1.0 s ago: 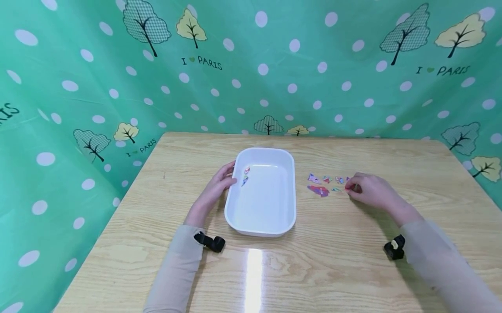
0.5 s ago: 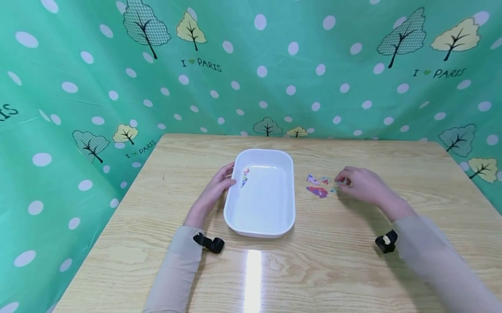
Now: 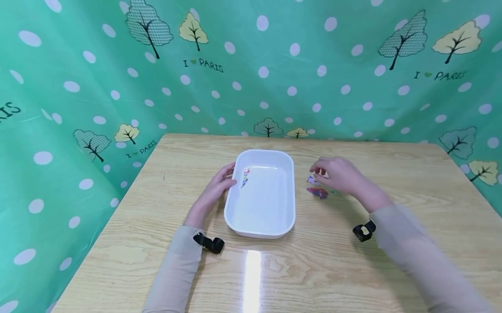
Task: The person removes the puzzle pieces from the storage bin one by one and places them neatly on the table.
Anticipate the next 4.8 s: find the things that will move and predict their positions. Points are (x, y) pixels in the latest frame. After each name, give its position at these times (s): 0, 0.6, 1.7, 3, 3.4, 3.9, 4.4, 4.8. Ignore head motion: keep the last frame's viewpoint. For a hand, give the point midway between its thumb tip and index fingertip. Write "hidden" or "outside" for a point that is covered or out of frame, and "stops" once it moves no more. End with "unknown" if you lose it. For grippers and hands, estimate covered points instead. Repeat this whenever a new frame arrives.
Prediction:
elongated blue patterned puzzle piece: (245, 182) (245, 182) (242, 184) (254, 189) (256, 191) (262, 190) (276, 178) (294, 172)
right hand: (311, 175) (275, 172) (241, 185) (253, 190) (257, 193) (263, 192) (276, 180) (294, 174)

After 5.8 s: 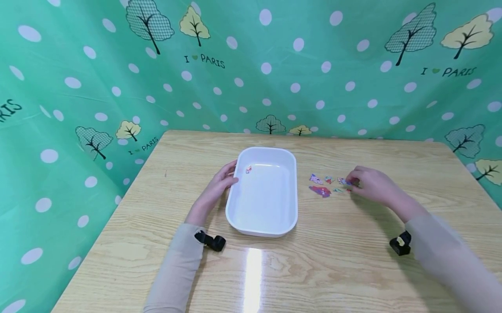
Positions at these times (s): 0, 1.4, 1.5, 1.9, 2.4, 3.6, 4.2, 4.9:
elongated blue patterned puzzle piece: (348, 186) hidden hidden hidden (362, 193) stops
small pink and white puzzle piece: (249, 170) (249, 170) (249, 170) (249, 170) (249, 170) (247, 172) (255, 176) (262, 179)
right hand: (349, 187) (338, 179) (330, 177) (298, 173) (266, 177) (247, 178) (253, 180) (261, 183)

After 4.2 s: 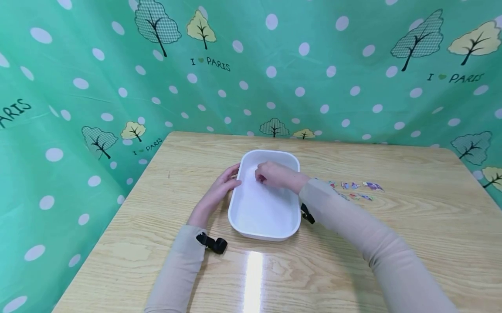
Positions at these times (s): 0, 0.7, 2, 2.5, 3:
small pink and white puzzle piece: (258, 179) (265, 182) (306, 171) (335, 178) (363, 189)
right hand: (256, 183) (264, 185) (302, 172) (333, 179) (363, 190)

